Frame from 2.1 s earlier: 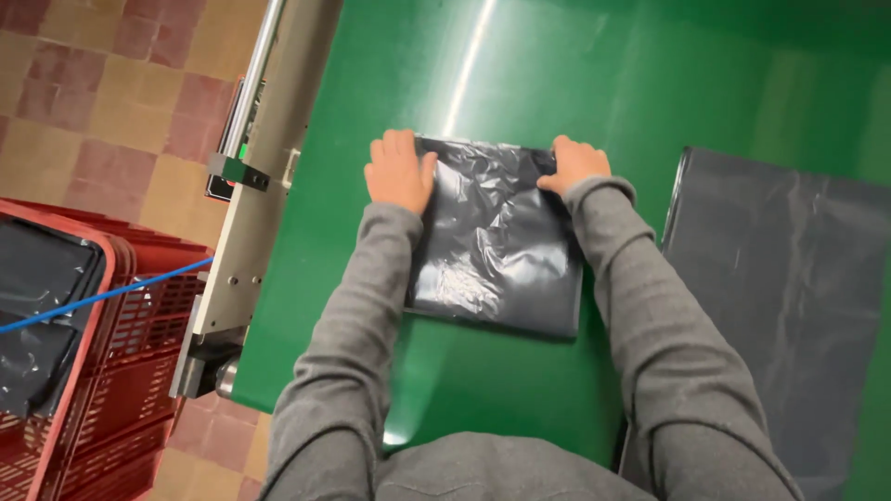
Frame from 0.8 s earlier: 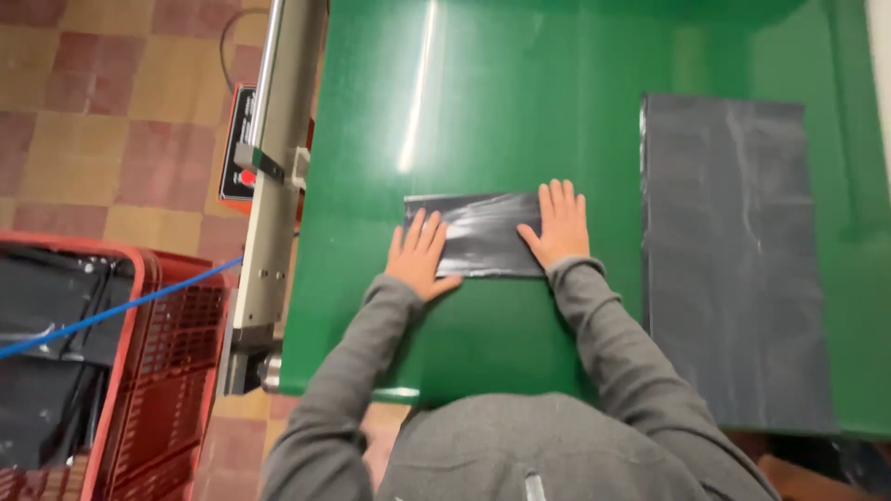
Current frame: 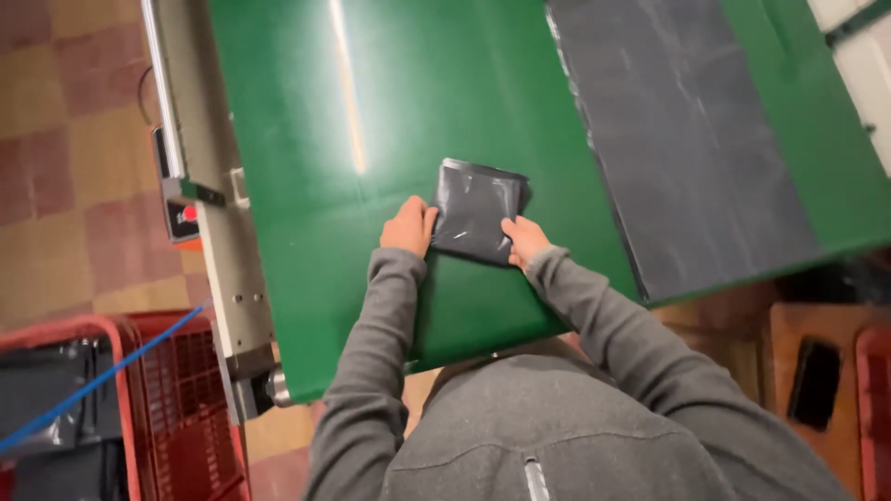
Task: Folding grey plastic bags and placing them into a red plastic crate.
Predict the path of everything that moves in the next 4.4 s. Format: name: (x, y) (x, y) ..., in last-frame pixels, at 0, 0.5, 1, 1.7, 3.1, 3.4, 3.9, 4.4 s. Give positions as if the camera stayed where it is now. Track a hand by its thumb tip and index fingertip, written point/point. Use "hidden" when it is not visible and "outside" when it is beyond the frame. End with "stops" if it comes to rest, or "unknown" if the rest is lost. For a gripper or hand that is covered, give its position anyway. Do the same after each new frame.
grey plastic bag: (477, 212) (487, 240) stops
grey plastic bag: (682, 132) (682, 132) (752, 154) (643, 137) (709, 169) (747, 186) (731, 196) (556, 231)
left hand: (437, 211)/(424, 213) (646, 310)/(654, 267) (757, 327)/(749, 316) (551, 113)/(535, 118) (645, 238)/(653, 223) (716, 245)/(708, 235) (711, 178)/(683, 166) (537, 234)/(510, 222)
right hand: (505, 219)/(498, 219) (687, 332)/(706, 281) (870, 308)/(869, 280) (693, 50)/(698, 36) (769, 197)/(760, 179) (726, 263)/(714, 249) (758, 218)/(754, 211) (586, 240)/(600, 202)

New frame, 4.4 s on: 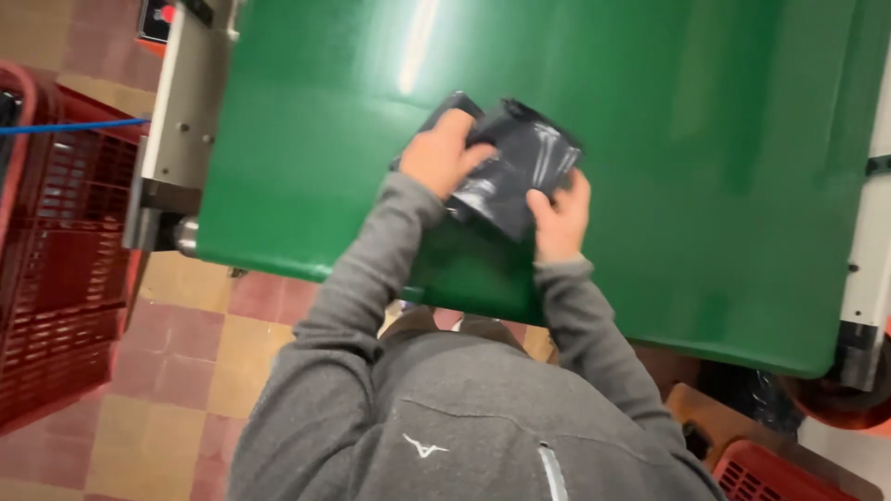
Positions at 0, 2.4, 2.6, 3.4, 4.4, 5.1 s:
grey plastic bag: hidden (435, 244) (435, 244) (337, 152) (415, 145) (417, 80)
left hand: (498, 153)/(479, 129) (443, 380)/(444, 351) (474, 374)/(481, 343) (366, 337)/(373, 324) (283, 267)/(292, 249) outside
right hand: (540, 195)/(573, 167) outside unknown

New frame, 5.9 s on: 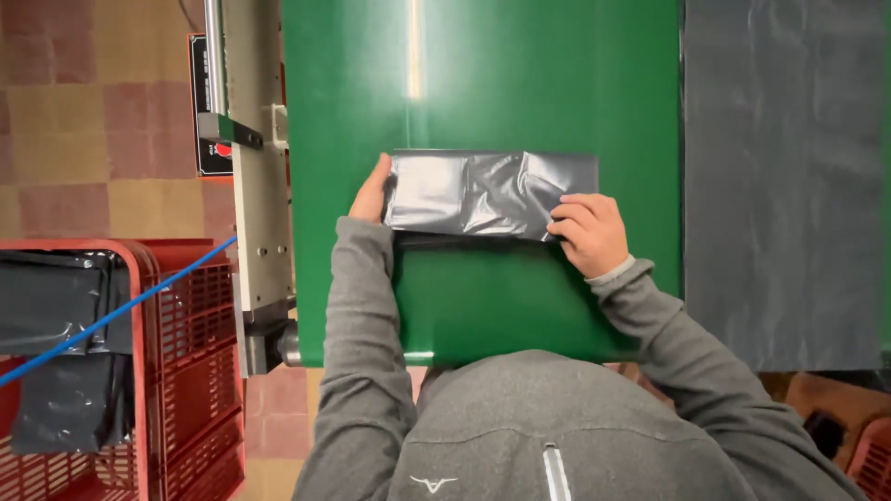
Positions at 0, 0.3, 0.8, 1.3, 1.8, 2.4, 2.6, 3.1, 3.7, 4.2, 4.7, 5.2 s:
grey plastic bag: (491, 195) (500, 199) (503, 200) (494, 251) (509, 232) (445, 232) stops
grey plastic bag: (787, 181) (787, 181) (787, 181) (787, 181) (787, 181) (781, 216) (757, 210) (689, 133) (678, 144) (701, 168) (723, 178) (726, 210)
left hand: (380, 156)/(415, 162) (431, 181)/(410, 151) (477, 249)/(456, 186) (495, 271)/(486, 286) (490, 236)/(471, 235) (692, 373)/(732, 355) (702, 356)/(713, 349) (650, 64)/(649, 62) (692, 85)/(676, 59) (600, 131)/(638, 137) (674, 241)/(686, 227) (723, 182)/(717, 215)
right hand: (561, 228)/(556, 225) (545, 246)/(545, 229) (547, 208)/(589, 158) (512, 315)/(505, 294) (548, 250)/(542, 259) (764, 390)/(801, 331) (807, 380)/(816, 334) (827, 66)/(841, 47) (752, 52)/(759, 28) (821, 194)/(823, 183) (811, 230)/(813, 214) (753, 272)/(745, 252)

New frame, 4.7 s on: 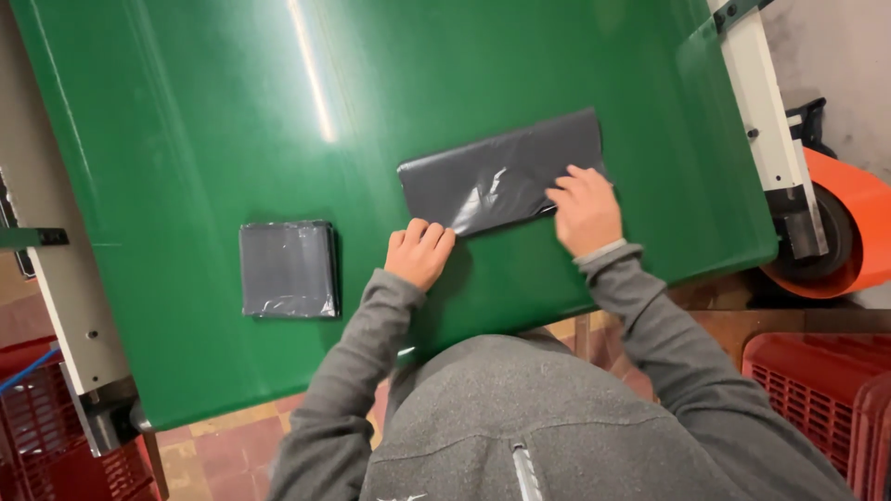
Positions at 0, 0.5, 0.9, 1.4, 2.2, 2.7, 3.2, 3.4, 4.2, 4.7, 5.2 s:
grey plastic bag: (288, 269) (288, 269) (288, 269) (312, 280) (489, 401) (848, 462) hidden hidden hidden hidden hidden
grey plastic bag: (501, 174) (519, 215) (511, 236) (236, 319) (550, 499) outside hidden hidden hidden hidden hidden
grey plastic bag: hidden hidden hidden hidden hidden hidden (154, 229) (154, 229) (168, 266) (218, 219) (201, 231)
left hand: (448, 247)/(448, 232) (474, 182)/(488, 212) (488, 220)/(468, 210) (228, 308)/(192, 310) (468, 471)/(475, 442) (473, 492)/(464, 464) (299, 384)/(252, 364) (210, 348)/(144, 321) (127, 442)/(111, 428) (42, 193)/(42, 187) (54, 191)/(31, 180)
right hand: (554, 210)/(546, 196) (541, 257)/(531, 239) (544, 248)/(550, 251) (289, 306)/(295, 285) (566, 475)/(591, 443) outside (472, 463)/(481, 437) (277, 399)/(249, 355) (290, 375)/(264, 366) (219, 174)/(225, 150) (216, 166)/(218, 129)

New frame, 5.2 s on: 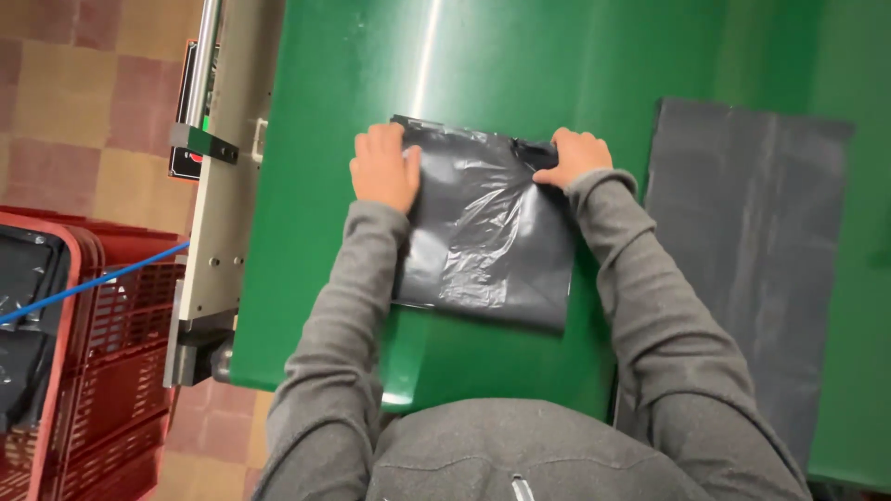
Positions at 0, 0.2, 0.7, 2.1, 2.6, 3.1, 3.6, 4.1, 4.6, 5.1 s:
grey plastic bag: (483, 225) (475, 214) (479, 274) (520, 323) stops
grey plastic bag: (745, 278) (745, 278) (745, 278) (745, 278) (762, 311) (684, 252) (703, 270) (717, 321) (717, 328) (736, 347)
left hand: (423, 156)/(408, 138) (467, 203)/(465, 189) (380, 250)/(391, 236) (616, 450)/(659, 416) (708, 477)/(714, 462) (650, 182)/(634, 164) (752, 282)/(737, 254) (640, 283)/(656, 277) (659, 385)/(659, 379) (733, 349)/(707, 330)
right hand: (538, 178)/(556, 145) (533, 166)/(544, 147) (539, 321)/(531, 314) (674, 493)/(722, 456) (871, 497)/(876, 478) (825, 209)/(841, 195) (801, 220)/(819, 203) (821, 400)/(822, 395) (709, 420)/(711, 399) (773, 410)/(769, 390)

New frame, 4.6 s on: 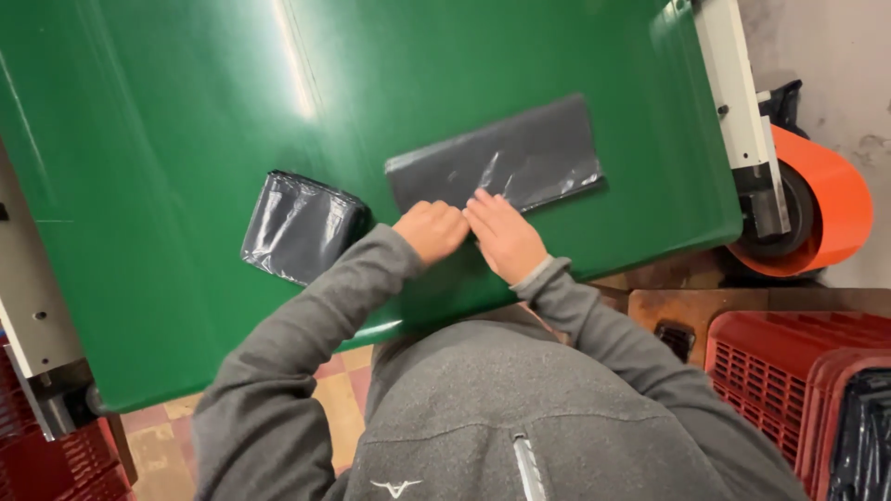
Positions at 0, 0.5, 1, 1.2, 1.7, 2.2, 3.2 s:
grey plastic bag: (301, 227) (301, 227) (301, 227) (301, 227) (319, 213) (396, 300) (672, 394)
grey plastic bag: (497, 160) (538, 173) (516, 185) (377, 192) (377, 212) (351, 272) (640, 372)
left hand: (452, 229)/(451, 223) (493, 164)/(475, 159) (416, 231)/(397, 219) (270, 203)/(248, 192) (300, 195)/(275, 179) (390, 303)/(407, 278) (468, 397)/(482, 371)
right hand: (485, 235)/(473, 212) (553, 210)/(546, 194) (471, 228)/(487, 200) (344, 236)/(360, 198) (329, 231)/(359, 197) (410, 320)/(439, 267) (698, 407)/(725, 399)

